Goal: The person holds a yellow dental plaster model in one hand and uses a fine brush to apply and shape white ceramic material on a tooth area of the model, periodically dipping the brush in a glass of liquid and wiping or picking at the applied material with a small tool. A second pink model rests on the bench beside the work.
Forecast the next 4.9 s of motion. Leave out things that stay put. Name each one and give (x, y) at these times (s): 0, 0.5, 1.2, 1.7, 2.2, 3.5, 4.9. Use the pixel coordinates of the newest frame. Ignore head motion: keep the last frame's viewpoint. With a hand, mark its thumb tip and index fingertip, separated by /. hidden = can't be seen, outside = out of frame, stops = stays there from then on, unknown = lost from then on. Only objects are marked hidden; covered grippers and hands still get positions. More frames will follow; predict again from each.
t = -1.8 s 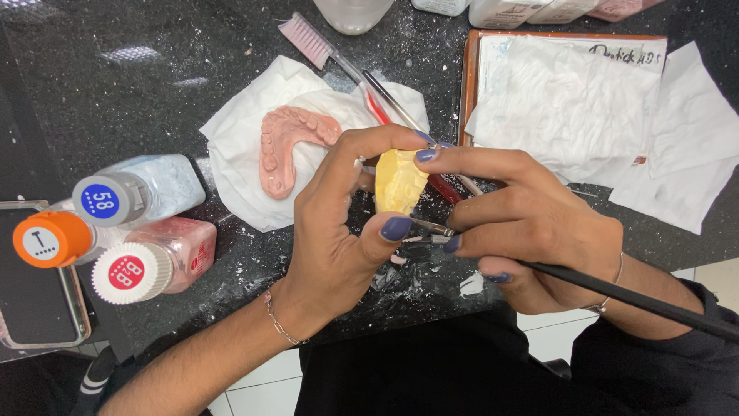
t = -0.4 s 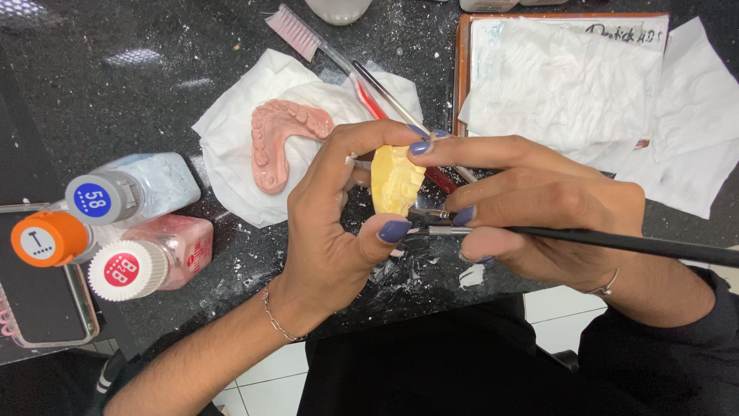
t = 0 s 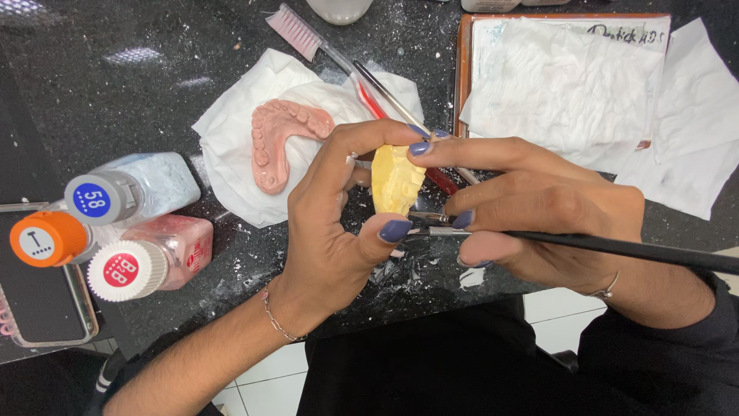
yellow dental plaster model: (396, 181) (398, 183) (385, 179) (331, 181) (354, 198) (362, 202) (447, 264)
fine brush with long black handle: (577, 240) (576, 240) (590, 189) (576, 245) (568, 290) (569, 293) hidden
left hand: (395, 229)/(406, 135) (396, 229)/(407, 143) (365, 217)/(381, 126) (383, 256)/(228, 130) (425, 275)/(252, 163) (436, 280)/(285, 178) (373, 310)/(408, 189)
right hand: (458, 261)/(474, 206) (470, 261)/(475, 212) (574, 215)/(544, 171) (506, 230)/(501, 196) (481, 251)/(487, 219) (479, 254)/(487, 219) unknown

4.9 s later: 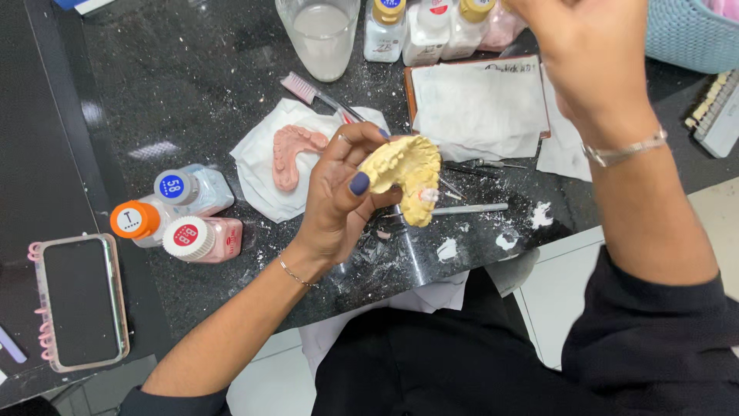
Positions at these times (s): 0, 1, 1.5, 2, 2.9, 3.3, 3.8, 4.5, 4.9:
yellow dental plaster model: (410, 169) (398, 158) (389, 139) (393, 141) (396, 144) (397, 146) (396, 145) (397, 146) (380, 133)
fine brush with long black handle: hidden (645, 192) (563, 77) (524, 107) (530, 127) (532, 128) (528, 130) (527, 129) (527, 100)
left hand: (365, 183)/(382, 138) (341, 169)/(383, 126) (368, 152)/(372, 110) (391, 157)/(389, 117) (393, 157)/(390, 120) (395, 158)/(391, 121) (396, 158)/(392, 120) (398, 161)/(393, 120) (393, 173)/(350, 113)

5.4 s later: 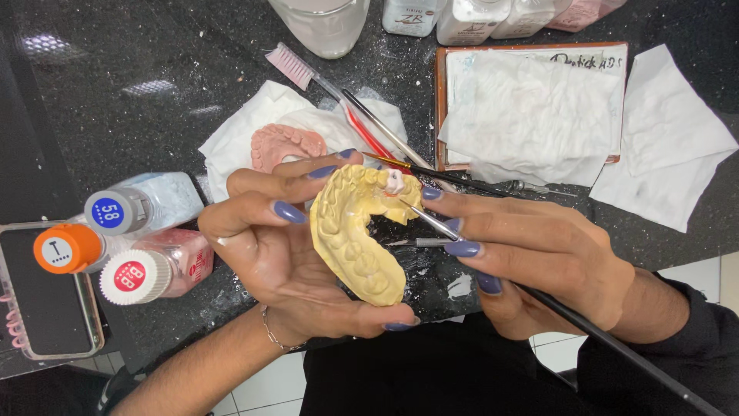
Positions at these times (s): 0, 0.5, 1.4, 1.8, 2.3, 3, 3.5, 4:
yellow dental plaster model: (352, 225) (353, 223) (355, 230) (354, 231) (350, 237) (352, 240) (359, 245) (364, 243)
fine brush with long black handle: (560, 310) (547, 308) (542, 316) (541, 312) (549, 325) (534, 318) (531, 319) (527, 318)
left hand: (406, 303)/(284, 218) (414, 303)/(291, 218) (421, 307)/(294, 222) (419, 311)/(295, 224) (391, 328)/(281, 228) (405, 327)/(279, 228) (427, 324)/(289, 235) (437, 325)/(307, 220)
right hand: (479, 271)/(482, 242) (466, 264)/(466, 240) (466, 268)/(468, 247) (471, 267)/(476, 249) (485, 282)/(492, 265) (480, 277)/(481, 263) (475, 285)/(481, 264) (474, 285)/(476, 262)

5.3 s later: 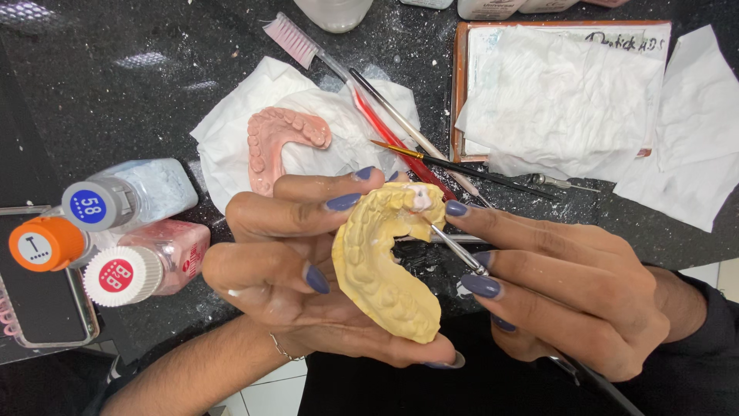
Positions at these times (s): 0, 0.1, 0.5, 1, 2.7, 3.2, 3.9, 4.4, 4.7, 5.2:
yellow dental plaster model: (378, 251) (378, 253) (377, 254) (378, 256) (390, 277) (380, 288) (372, 283) (352, 252) (351, 210) (354, 189)
fine brush with long black handle: (554, 344) (552, 344) (554, 346) (554, 348) hidden outside outside (675, 323) (591, 247) (559, 253)
left hand: (456, 338)/(320, 232) (457, 339)/(321, 237) (455, 339)/(311, 234) (453, 341)/(307, 246) (318, 213)/(414, 233) (309, 226)/(406, 244) (300, 230)/(391, 234) (248, 247)/(343, 179) (283, 195)/(340, 154) (322, 188)/(351, 150)
right hand: (483, 294)/(498, 278) (483, 294)/(500, 277) (481, 298)/(495, 277) (481, 294)/(496, 277) outside outside outside (493, 327)/(470, 307) (472, 267)/(442, 252) (451, 258)/(435, 236)

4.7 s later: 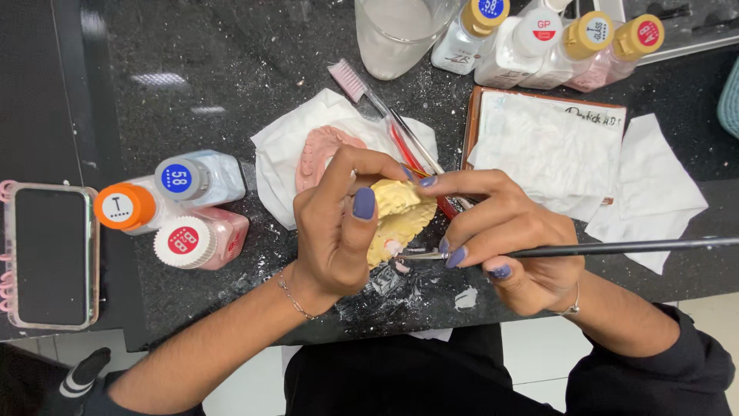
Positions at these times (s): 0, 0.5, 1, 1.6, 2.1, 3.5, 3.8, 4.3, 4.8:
yellow dental plaster model: (400, 216) (402, 201) (402, 201) (405, 204) (404, 204) (404, 208) stops
fine brush with long black handle: (572, 250) (549, 258) (549, 262) (554, 263) (546, 264) (544, 260) (543, 264) stops
left hand: (363, 194)/(389, 176) (388, 194)/(396, 175) (390, 196)/(399, 176) (392, 198)/(400, 178) (393, 201)/(399, 180) (398, 210)/(401, 187) (400, 210)/(402, 187) (401, 213)/(404, 187) (400, 216)/(403, 187)
right hand: (491, 260)/(465, 254) (471, 258)/(457, 244) (463, 258)/(454, 246) (462, 258)/(452, 246) (458, 261)/(451, 246) (463, 259)/(456, 243) (464, 264)/(457, 248) (461, 261)/(454, 246) (461, 262)/(451, 246)

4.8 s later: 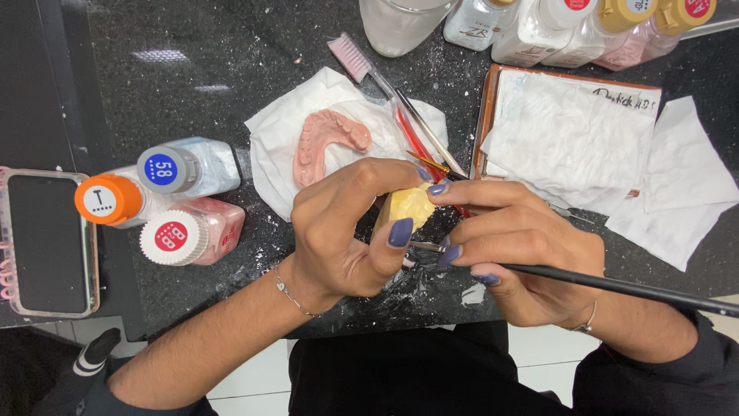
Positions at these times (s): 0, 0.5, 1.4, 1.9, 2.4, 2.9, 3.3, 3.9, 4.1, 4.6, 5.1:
yellow dental plaster model: (409, 207) (408, 211) (401, 159) (394, 156) (433, 155) (428, 169) (416, 190) (417, 199) stops
fine brush with long black handle: (573, 277) (571, 275) (601, 198) (573, 229) (620, 221) (576, 197) (621, 300) (599, 309) (602, 307) (601, 311) (599, 303)
left hand: (406, 214)/(410, 179) (404, 217)/(408, 181) (330, 155)/(365, 121) (358, 221)/(325, 137) (427, 236)/(385, 108) (430, 256)/(396, 123) (452, 280)/(379, 140) (452, 291)/(381, 154) stops
right hand: (474, 265)/(464, 247) (480, 268)/(469, 251) (558, 185)/(536, 164) (452, 218)/(511, 168) (494, 192)/(569, 153) (499, 199)/(568, 161) (538, 259)/(557, 224) (505, 256)/(507, 240) (510, 259)/(519, 234) (510, 263)/(524, 236) (531, 275)/(518, 250)

